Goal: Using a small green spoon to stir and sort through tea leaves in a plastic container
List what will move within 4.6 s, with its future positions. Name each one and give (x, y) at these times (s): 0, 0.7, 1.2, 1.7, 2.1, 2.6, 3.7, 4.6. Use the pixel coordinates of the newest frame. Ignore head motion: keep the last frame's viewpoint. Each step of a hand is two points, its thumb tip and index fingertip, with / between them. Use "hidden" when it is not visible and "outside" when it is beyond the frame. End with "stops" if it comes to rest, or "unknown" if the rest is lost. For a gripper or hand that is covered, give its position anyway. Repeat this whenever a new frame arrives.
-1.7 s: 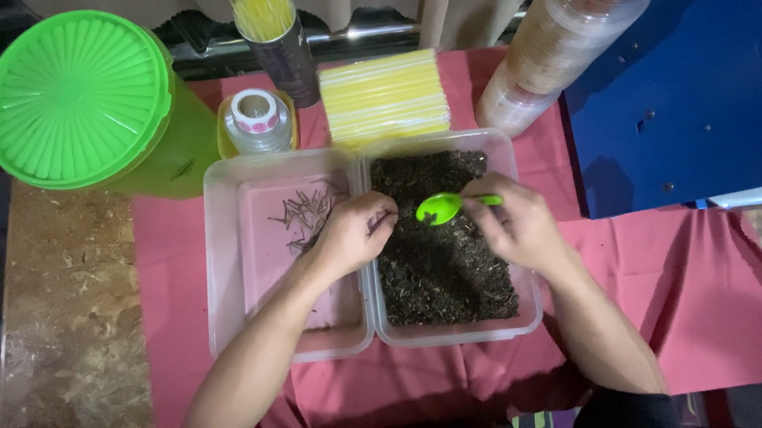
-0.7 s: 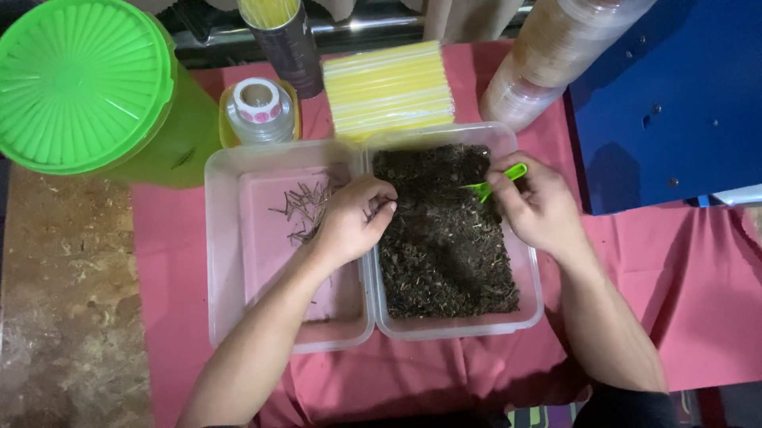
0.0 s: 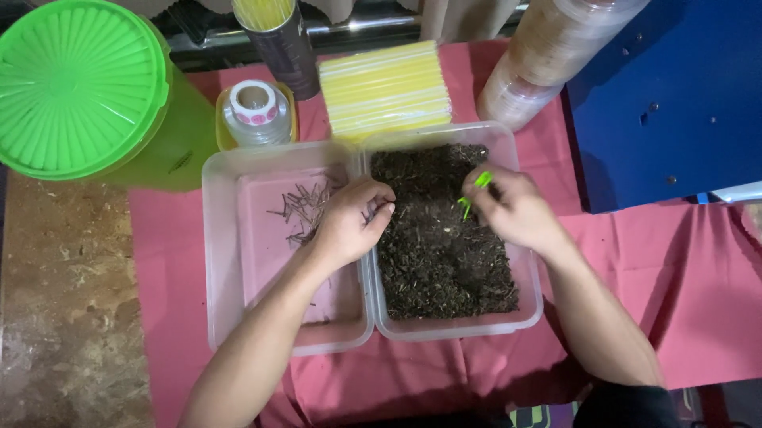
small green plastic spoon: (473, 194) (473, 197) (486, 175) (484, 177) (478, 192) (473, 217) (478, 223) (476, 195)
right hand: (470, 191)/(465, 195) (477, 186)/(471, 183) (498, 171)/(492, 172) (494, 170)/(492, 168) (489, 180)/(486, 179) (474, 234)/(478, 234) (487, 229)/(488, 229) (485, 172)/(478, 171)

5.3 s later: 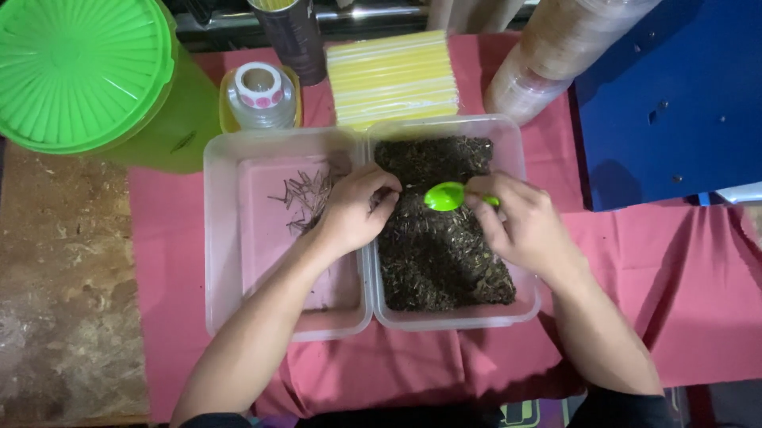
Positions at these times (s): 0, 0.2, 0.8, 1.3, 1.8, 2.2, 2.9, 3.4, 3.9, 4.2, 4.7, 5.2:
small green plastic spoon: (456, 197) (475, 196) (497, 206) (480, 197) (487, 191) (470, 185) (469, 185) (482, 176) (464, 195) (461, 194) (475, 192) (449, 202)
left hand: (395, 192)/(400, 186) (397, 196)/(401, 189) (396, 196)/(400, 192) (397, 195)/(400, 191) (398, 197)/(399, 191) (399, 196)/(401, 192) (396, 196)/(400, 192) (397, 195)/(401, 191) (398, 193)/(402, 188) (398, 196)/(400, 190) (405, 196)/(397, 200) (411, 209)/(396, 213)
right hand: (471, 192)/(467, 191) (488, 187)/(485, 183) (506, 188)/(512, 189) (487, 184)/(486, 178) (498, 183)/(492, 184) (487, 176)/(479, 177) (488, 165)/(484, 171) (506, 157)/(499, 161) (483, 187)/(478, 192) (480, 178)/(475, 185) (501, 168)/(494, 177) (471, 188)/(466, 194)

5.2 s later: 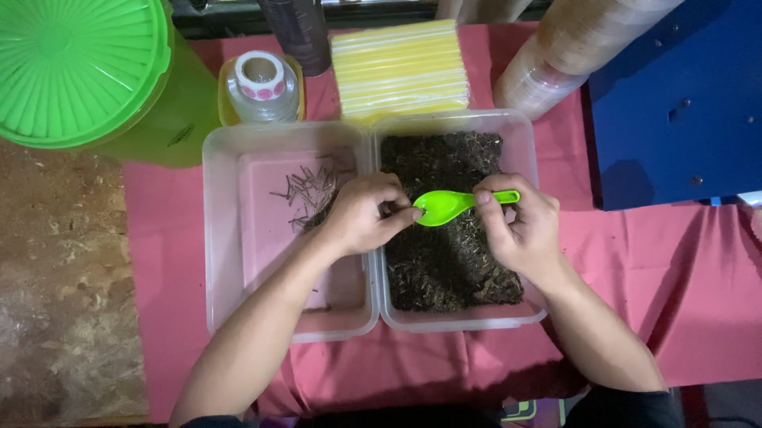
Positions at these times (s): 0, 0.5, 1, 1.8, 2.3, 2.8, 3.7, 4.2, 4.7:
small green plastic spoon: (460, 203) (487, 190) (495, 197) (500, 198) (494, 188) (465, 202) (473, 195) (472, 196) (478, 190)
left hand: (418, 209)/(403, 213) (399, 203)/(398, 198) (322, 215)/(327, 208) (410, 215)/(414, 208) (419, 207)/(421, 206) (427, 210)/(416, 210) (412, 205)/(419, 201) (428, 202)/(420, 202) (415, 201)/(411, 194)
right hand: (483, 189)/(477, 195) (497, 203)/(491, 198) (503, 196)/(500, 191) (519, 176)/(513, 178) (520, 166)/(512, 169) (487, 188)/(482, 190) (502, 181)/(492, 185) (494, 187)/(489, 188) (491, 193)/(486, 191)

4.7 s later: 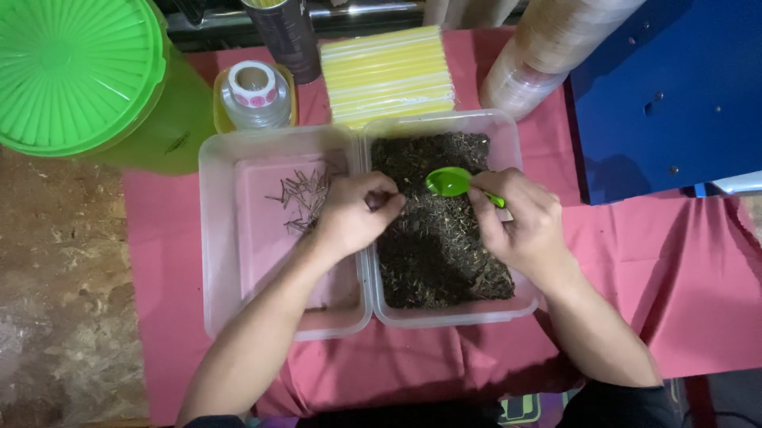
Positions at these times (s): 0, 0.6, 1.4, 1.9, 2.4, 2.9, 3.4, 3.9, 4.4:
small green plastic spoon: (461, 185) (477, 192) (421, 226) (465, 185) (450, 194) (502, 199) (492, 205) (492, 205) (483, 205)
left hand: (404, 200)/(401, 193) (325, 223)/(326, 216) (354, 200)/(360, 190) (373, 199)/(377, 191) (373, 201)/(377, 203) (372, 199)/(379, 198) stops
right hand: (473, 188)/(469, 186) (484, 185)/(484, 175) (433, 228)/(420, 220) (477, 185)/(471, 172) (457, 186)/(454, 177) (506, 189)/(513, 192) (490, 195)/(489, 193) (496, 185)/(505, 189) (488, 187)/(487, 187)

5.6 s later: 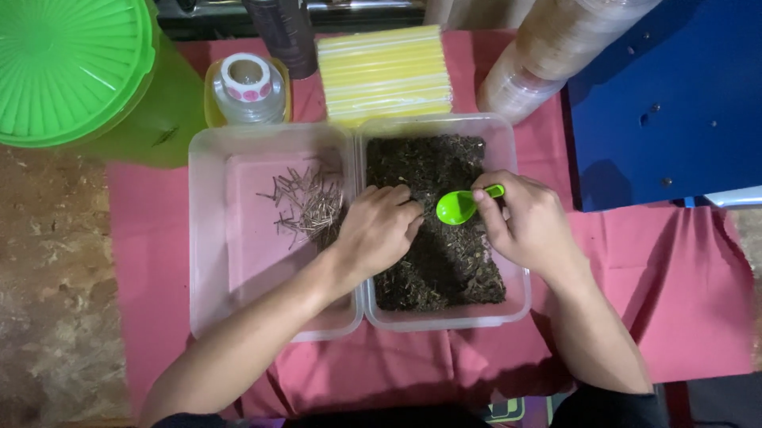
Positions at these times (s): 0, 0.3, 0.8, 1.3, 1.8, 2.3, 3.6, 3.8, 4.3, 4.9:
small green plastic spoon: (467, 202) (465, 204) (458, 208) (457, 206) (459, 197) (472, 201) (478, 227) (472, 221) (465, 195) (468, 189)
left hand: (419, 213)/(417, 216) (418, 224)/(415, 217) (424, 222)/(418, 223) (421, 217)/(418, 214) (406, 219)/(411, 211) (397, 203)/(398, 191) (397, 209)/(402, 196) (398, 211)/(404, 198) (396, 212)/(405, 193) (417, 205)/(409, 208)
right hand: (475, 194)/(472, 189) (475, 190)/(470, 189) (468, 194)/(464, 194) (467, 202)/(462, 200) (467, 202)/(462, 199) (479, 192)/(475, 191) (482, 211)/(490, 211) (477, 206)/(478, 201) (475, 197)/(468, 192) (477, 194)/(469, 189)

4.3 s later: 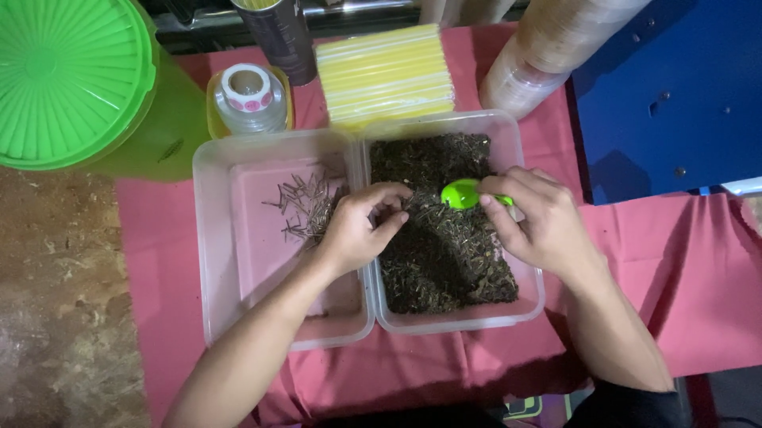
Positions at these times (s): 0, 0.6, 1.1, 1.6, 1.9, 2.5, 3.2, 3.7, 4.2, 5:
small green plastic spoon: (472, 195) (475, 189) (469, 194) (470, 195) (471, 197) (461, 207) (460, 209) (463, 208) (462, 215) (456, 214)
left hand: (402, 214)/(410, 194) (423, 206)/(415, 209) (426, 221)/(418, 215) (423, 220)/(420, 216) (421, 215)/(420, 212) (415, 201)/(426, 192) (417, 199)/(422, 193) (330, 218)/(337, 202) (326, 219)/(329, 207) (391, 201)/(389, 193)
right hand: (482, 196)/(474, 191) (484, 193)/(475, 189) (477, 193)/(470, 187) (479, 197)/(475, 190) (479, 199)/(477, 195) (467, 207)/(464, 202) (464, 210)/(464, 202) (470, 203)/(469, 198) (465, 215)/(469, 210) (467, 208)/(463, 202)

